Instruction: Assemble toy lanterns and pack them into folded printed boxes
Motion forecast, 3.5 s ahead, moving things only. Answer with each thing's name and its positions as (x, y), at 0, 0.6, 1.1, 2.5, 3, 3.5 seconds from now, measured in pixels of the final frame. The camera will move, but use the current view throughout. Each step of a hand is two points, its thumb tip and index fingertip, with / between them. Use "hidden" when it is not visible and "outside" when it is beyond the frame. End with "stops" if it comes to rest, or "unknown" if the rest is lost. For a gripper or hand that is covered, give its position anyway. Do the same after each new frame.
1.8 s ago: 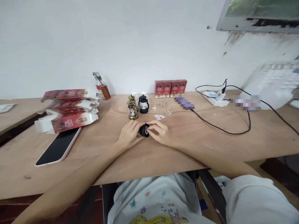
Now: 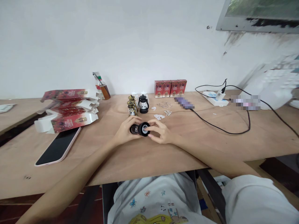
left hand: (144, 134)/(141, 126) (147, 135)/(146, 122) (145, 133)/(145, 124) (143, 135)/(146, 127) (140, 130)/(141, 121) (141, 128)/(145, 121)
right hand: (149, 135)/(145, 131) (148, 135)/(147, 130) (147, 137)/(146, 130) (150, 131)/(150, 133) (151, 125)/(151, 125) (152, 131)/(146, 132)

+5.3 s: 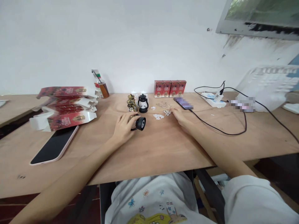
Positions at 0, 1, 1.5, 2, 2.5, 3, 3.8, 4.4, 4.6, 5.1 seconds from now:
black toy lantern: (138, 123) (138, 126) (144, 116) (143, 111) (142, 107) stops
red printed box: (158, 89) (158, 89) (158, 89) (158, 89) (157, 89) (157, 90) (165, 95) (142, 125) (141, 126) (140, 121)
left hand: (132, 126)/(140, 117) (144, 132)/(156, 130) (144, 133)/(153, 129) (146, 136)/(153, 132) (146, 137)/(151, 134) (147, 139)/(150, 136) (137, 122)/(136, 114) (139, 121)/(134, 114) (139, 121)/(134, 115) (134, 116)/(134, 116)
right hand: (170, 111)/(169, 112) (143, 141)/(141, 127) (143, 120)/(147, 113) unknown

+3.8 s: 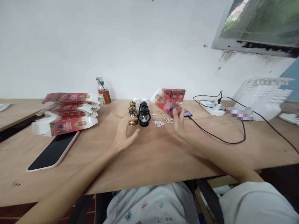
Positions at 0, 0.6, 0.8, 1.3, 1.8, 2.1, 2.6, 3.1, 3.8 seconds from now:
red printed box: (166, 103) (144, 132) (143, 133) (142, 128) (141, 128) (144, 128) (141, 122) (128, 113) (128, 109)
shiny yellow-gold toy lantern: hidden hidden hidden hidden hidden hidden (161, 122) (173, 120) (172, 128)
left hand: (138, 129)/(138, 121) (141, 128)/(135, 121) (141, 128)/(136, 122) (136, 123)/(136, 123) (136, 123)/(133, 119) (140, 129)/(137, 119) (137, 127)/(132, 116) (119, 114)/(117, 109) (117, 115)/(135, 119)
right hand: (175, 110)/(179, 102) (156, 136)/(154, 124) (154, 139)/(153, 127) (164, 135)/(160, 123) (158, 132)/(159, 136) (157, 132)/(156, 130) (167, 122)/(167, 122) (181, 109)/(182, 110) (164, 132)/(168, 121)

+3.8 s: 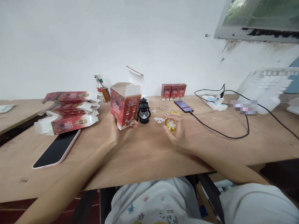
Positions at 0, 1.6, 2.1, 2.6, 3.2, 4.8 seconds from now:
red printed box: (126, 106) (162, 147) (160, 129) (160, 131) (159, 126) (144, 123)
left hand: (114, 112)/(134, 116) (147, 142)/(150, 132) (147, 146)/(145, 124) (140, 147)/(142, 130) (144, 139)/(145, 127) (155, 134)/(150, 127)

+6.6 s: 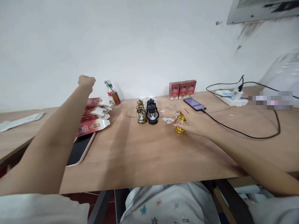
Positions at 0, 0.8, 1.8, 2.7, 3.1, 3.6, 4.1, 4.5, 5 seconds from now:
shiny yellow-gold toy lantern: (180, 123) (163, 127) (153, 129) (154, 130) (147, 124) (137, 126) (149, 133) (152, 140) (153, 141)
right hand: (175, 123)/(177, 114) (165, 126)/(168, 115) (169, 122)/(169, 126) (174, 120)/(175, 127) (182, 97)/(183, 101) (174, 106)/(174, 106) (167, 110)/(167, 109) (159, 137)/(158, 136) (160, 139)/(159, 139)

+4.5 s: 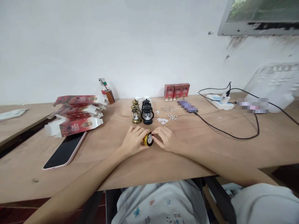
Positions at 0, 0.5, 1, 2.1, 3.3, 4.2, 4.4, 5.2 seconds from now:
shiny yellow-gold toy lantern: (147, 139) (148, 140) (141, 130) (145, 135) (145, 133) (147, 138) stops
left hand: (151, 142)/(150, 133) (152, 142)/(151, 134) (143, 134)/(142, 125) (148, 137)/(148, 127) (145, 136)/(146, 127) (150, 142)/(150, 130) stops
right hand: (154, 137)/(153, 136) (155, 139)/(154, 139) (162, 110)/(161, 111) (151, 138)/(150, 138) (155, 135)/(154, 135) (153, 137)/(152, 139) stops

